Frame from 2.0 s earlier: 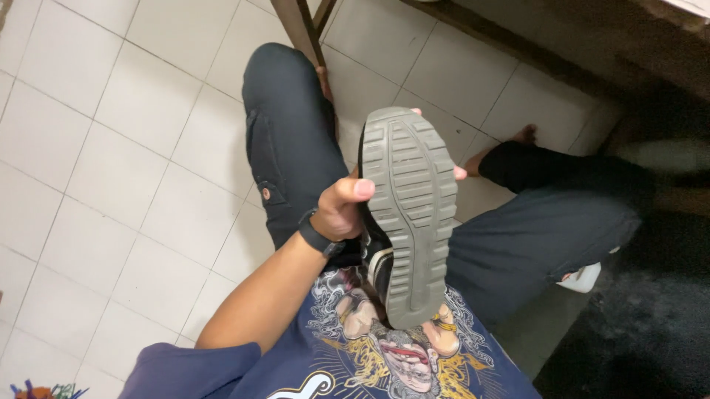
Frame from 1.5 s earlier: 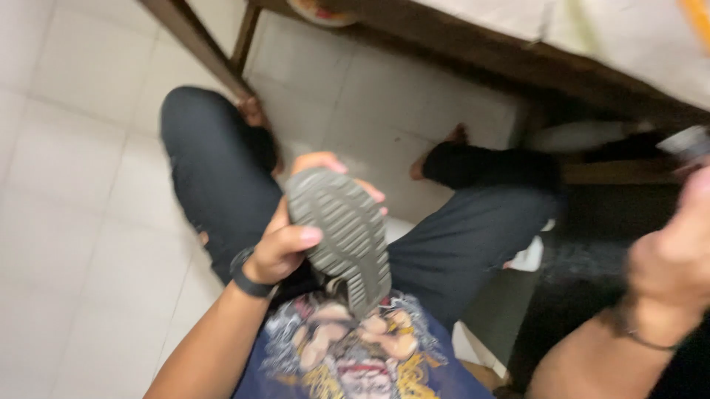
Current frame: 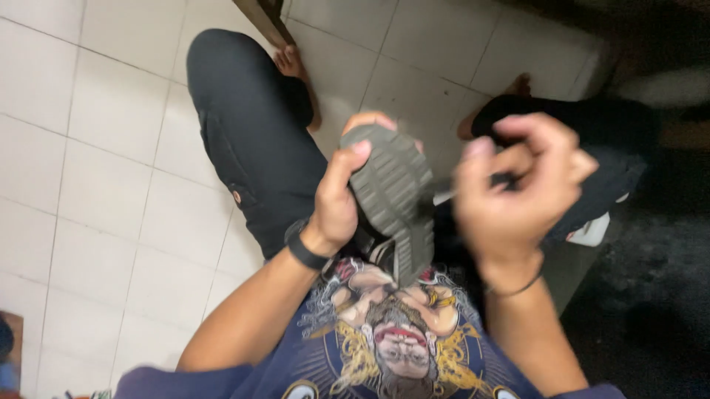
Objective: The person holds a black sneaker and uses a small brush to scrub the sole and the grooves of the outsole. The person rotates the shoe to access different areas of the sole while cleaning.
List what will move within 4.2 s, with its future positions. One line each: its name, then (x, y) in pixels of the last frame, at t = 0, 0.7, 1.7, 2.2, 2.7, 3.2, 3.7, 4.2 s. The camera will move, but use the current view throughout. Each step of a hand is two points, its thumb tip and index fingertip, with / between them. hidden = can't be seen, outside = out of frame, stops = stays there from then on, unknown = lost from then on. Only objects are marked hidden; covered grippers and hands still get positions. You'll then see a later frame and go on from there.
black sneaker with gray sole: (394, 202) (407, 194) (376, 213) (392, 216) (391, 211) (403, 224) (402, 215) (415, 242)
small black brush: (499, 181) (500, 190) (521, 145) (470, 186) (534, 151) (509, 175) (590, 172) (581, 165)
left hand: (369, 144)/(394, 132) (388, 150)/(408, 135) (343, 135)/(381, 142) (349, 121)/(406, 139) (345, 123)/(404, 137) (375, 188)/(441, 160) (424, 254)/(429, 177) (435, 256)/(432, 193)
right hand: (477, 141)/(498, 127) (489, 145)/(500, 131) (503, 112)/(531, 81) (448, 140)/(461, 123) (502, 117)/(529, 85) (489, 132)/(496, 113) (549, 114)/(586, 91) (532, 125)/(564, 100)

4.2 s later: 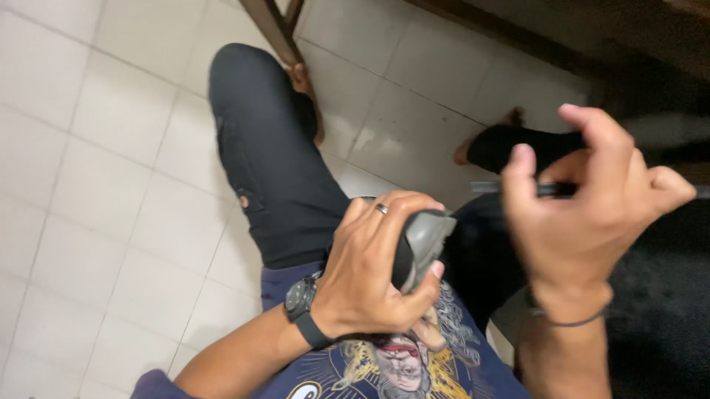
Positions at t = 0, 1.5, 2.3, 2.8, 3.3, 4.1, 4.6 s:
black sneaker with gray sole: (419, 253) (380, 222) (366, 219) (367, 217) (382, 216) (379, 222) (381, 217)
small black brush: (566, 190) (507, 169) (465, 195) (469, 217) (439, 209) (483, 188) (443, 220)
left hand: (437, 266)/(436, 208) (394, 221)/(390, 174) (315, 138)/(360, 140) (343, 141)/(361, 124) (373, 146)/(380, 135) (356, 152)/(367, 142) (364, 144)/(376, 139)
right hand: (523, 153)/(551, 134) (479, 141)/(499, 122) (449, 170)/(454, 159) (448, 180)/(458, 170) (429, 184)/(421, 170) (466, 169)/(473, 155) (440, 184)/(446, 186)

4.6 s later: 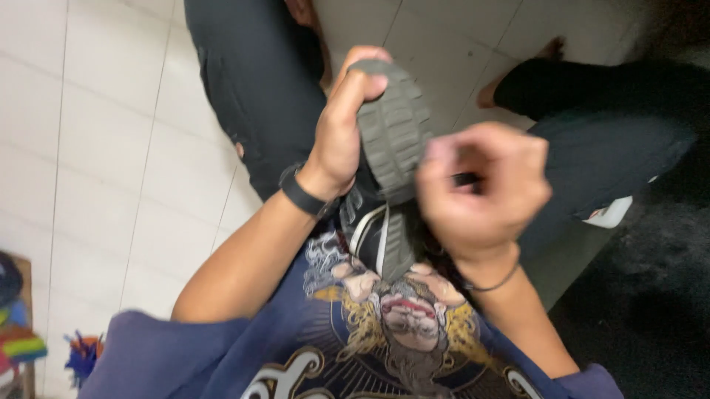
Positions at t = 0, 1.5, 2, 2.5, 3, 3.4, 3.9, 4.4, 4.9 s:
black sneaker with gray sole: (390, 175) (386, 214) (380, 212) (374, 212) (373, 211) (388, 211) (375, 210) (378, 205) (380, 211)
small black brush: (466, 180) (489, 136) (490, 121) (450, 179) (423, 231) (465, 162) (435, 203) (422, 241) (477, 176)
left hand: (372, 84)/(386, 78) (391, 65)/(411, 99) (378, 86)/(382, 114) (374, 88)/(382, 113) (384, 89)/(381, 113) (397, 92)/(391, 107) (394, 90)/(394, 115) (389, 88)/(385, 115) (390, 82)/(392, 112)
right hand: (464, 135)/(472, 137) (457, 99)/(467, 71) (444, 125)/(434, 118) (402, 195)/(397, 183) (383, 257)/(364, 236) (418, 178)/(403, 175) (396, 224)/(379, 212) (387, 241)/(399, 236) (424, 182)/(437, 171)

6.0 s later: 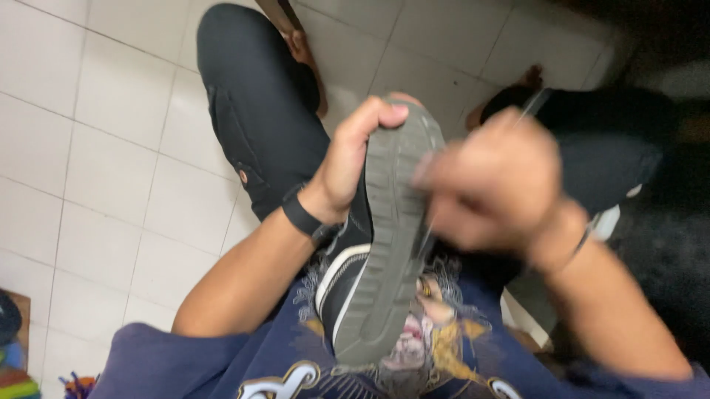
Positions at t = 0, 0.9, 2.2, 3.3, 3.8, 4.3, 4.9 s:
black sneaker with gray sole: (383, 231) (356, 204) (357, 205) (352, 217) (363, 211) (354, 216) (354, 206)
small black brush: (475, 183) (457, 207) (420, 245) (486, 230) (410, 286) (492, 250) (466, 251)
left hand: (399, 106)/(414, 119) (309, 99)/(351, 83) (324, 107)/(340, 99) (319, 111)/(330, 100) (327, 111)/(338, 109) (314, 114)/(330, 107) (310, 114)/(336, 98)
right hand: (424, 199)/(420, 184) (444, 169)/(448, 150) (402, 213)/(401, 196) (444, 201)/(449, 181) (389, 248)/(398, 236) (434, 229)/(437, 215) (443, 224)/(457, 223)

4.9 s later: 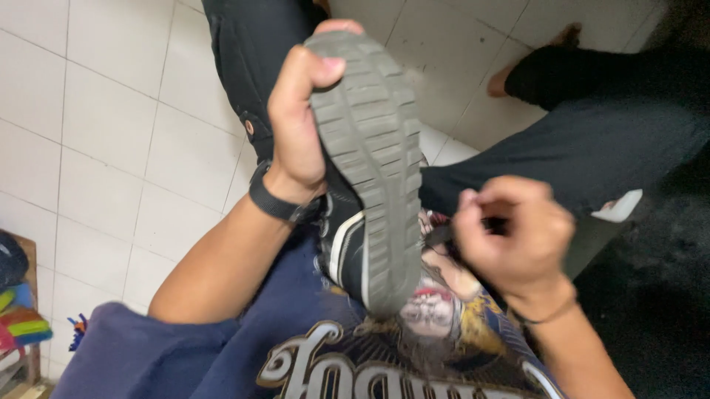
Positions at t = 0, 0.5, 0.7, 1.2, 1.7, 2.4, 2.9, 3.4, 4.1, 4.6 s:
black sneaker with gray sole: (375, 172) (385, 174) (377, 178) (395, 176) (387, 179) (394, 172) (406, 164) (408, 175) (418, 183) (407, 188)
small black brush: (493, 226) (466, 258) (515, 216) (439, 263) (529, 207) (543, 220) (501, 226) (561, 186) (513, 170) (573, 161)
left hand: (332, 59)/(362, 42) (344, 56)/(375, 40) (338, 57)/(365, 42) (366, 57)/(388, 43) (363, 53)/(384, 42) (359, 52)/(391, 40) (373, 47)/(415, 35) (387, 50)/(425, 38) (415, 40)/(447, 35) (388, 57)/(418, 35)
right hand: (469, 196)/(486, 195) (446, 211)/(464, 242) (478, 188)/(510, 180) (411, 229)/(421, 234) (491, 169)/(518, 164) (501, 181)/(537, 165) (489, 187)/(498, 181) (531, 150)/(544, 150) (526, 93)/(544, 86) (546, 108)/(580, 82)

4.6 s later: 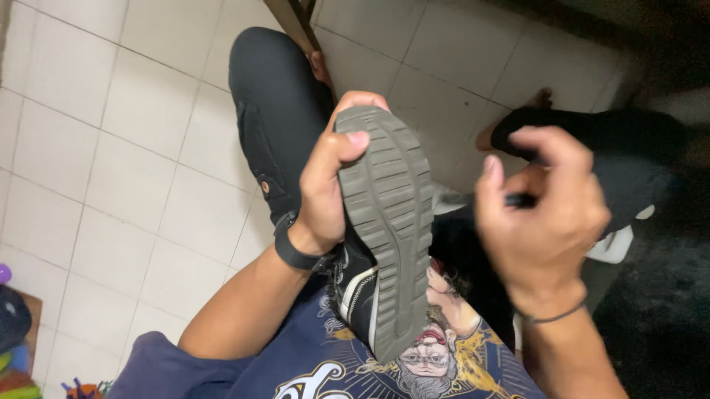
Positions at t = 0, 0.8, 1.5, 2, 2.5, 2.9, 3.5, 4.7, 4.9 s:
black sneaker with gray sole: (386, 227) (405, 225) (403, 222) (385, 225) (409, 217) (421, 216) (422, 176) (418, 218) (421, 224)
small black brush: (519, 201) (528, 218) (497, 216) (525, 187) (553, 185) (501, 186) (503, 171) (561, 144) (494, 186)
left hand: (363, 131)/(386, 114) (389, 118)/(410, 120) (374, 104)/(411, 116) (356, 127)/(398, 112) (378, 107)/(423, 112) (390, 105)/(439, 119) (388, 240)/(343, 193) (405, 119)/(423, 144) (412, 116)/(428, 144)
right hand: (493, 161)/(513, 142) (495, 158)/(533, 145) (486, 158)/(511, 145) (502, 148)/(522, 136) (520, 125)/(549, 109) (500, 122)/(532, 105) (547, 135)/(518, 155) (537, 122)/(559, 101) (481, 157)/(479, 141)

